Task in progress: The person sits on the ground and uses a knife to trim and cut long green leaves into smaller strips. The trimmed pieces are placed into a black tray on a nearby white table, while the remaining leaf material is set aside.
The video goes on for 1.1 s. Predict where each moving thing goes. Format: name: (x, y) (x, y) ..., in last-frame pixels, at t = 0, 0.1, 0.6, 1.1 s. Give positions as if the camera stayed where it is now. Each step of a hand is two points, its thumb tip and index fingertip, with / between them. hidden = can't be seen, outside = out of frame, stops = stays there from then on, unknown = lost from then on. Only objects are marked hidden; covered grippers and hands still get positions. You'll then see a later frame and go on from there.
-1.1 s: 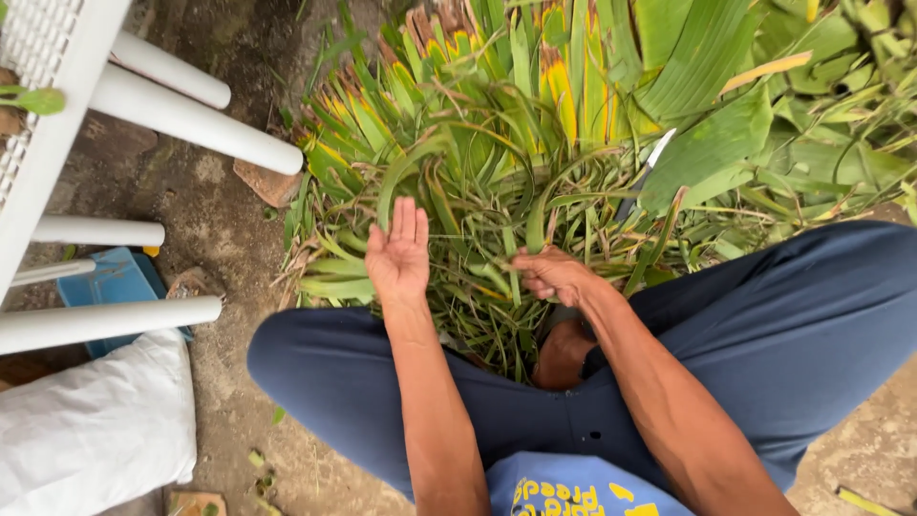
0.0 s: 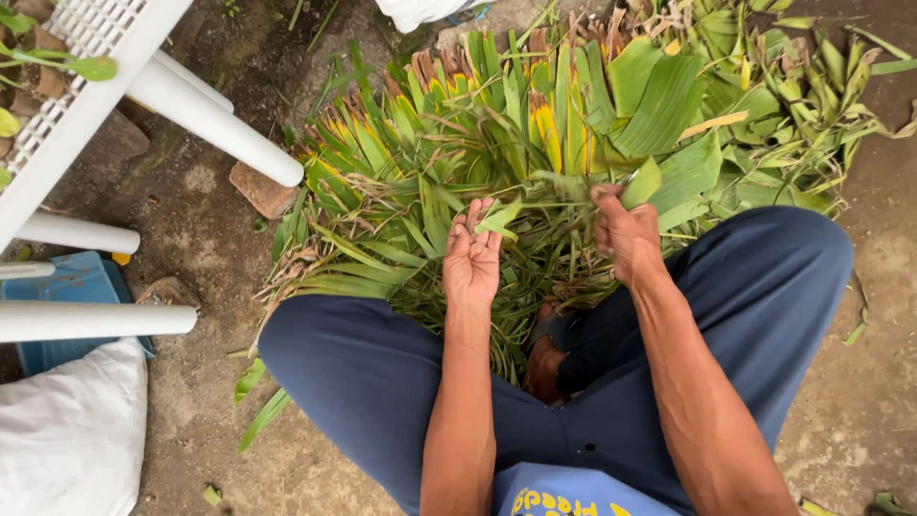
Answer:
green leaf strip: (640, 183) (671, 175) (554, 183) (544, 249)
short green leaf piece: (499, 219) (505, 221) (522, 249) (513, 219)
left hand: (464, 223)/(465, 218) (465, 221)/(467, 214) (481, 225)/(484, 216) (476, 232)/(473, 223)
right hand: (596, 193)/(599, 200) (611, 183)/(611, 186) (530, 218)/(527, 212) (532, 216)/(529, 225)

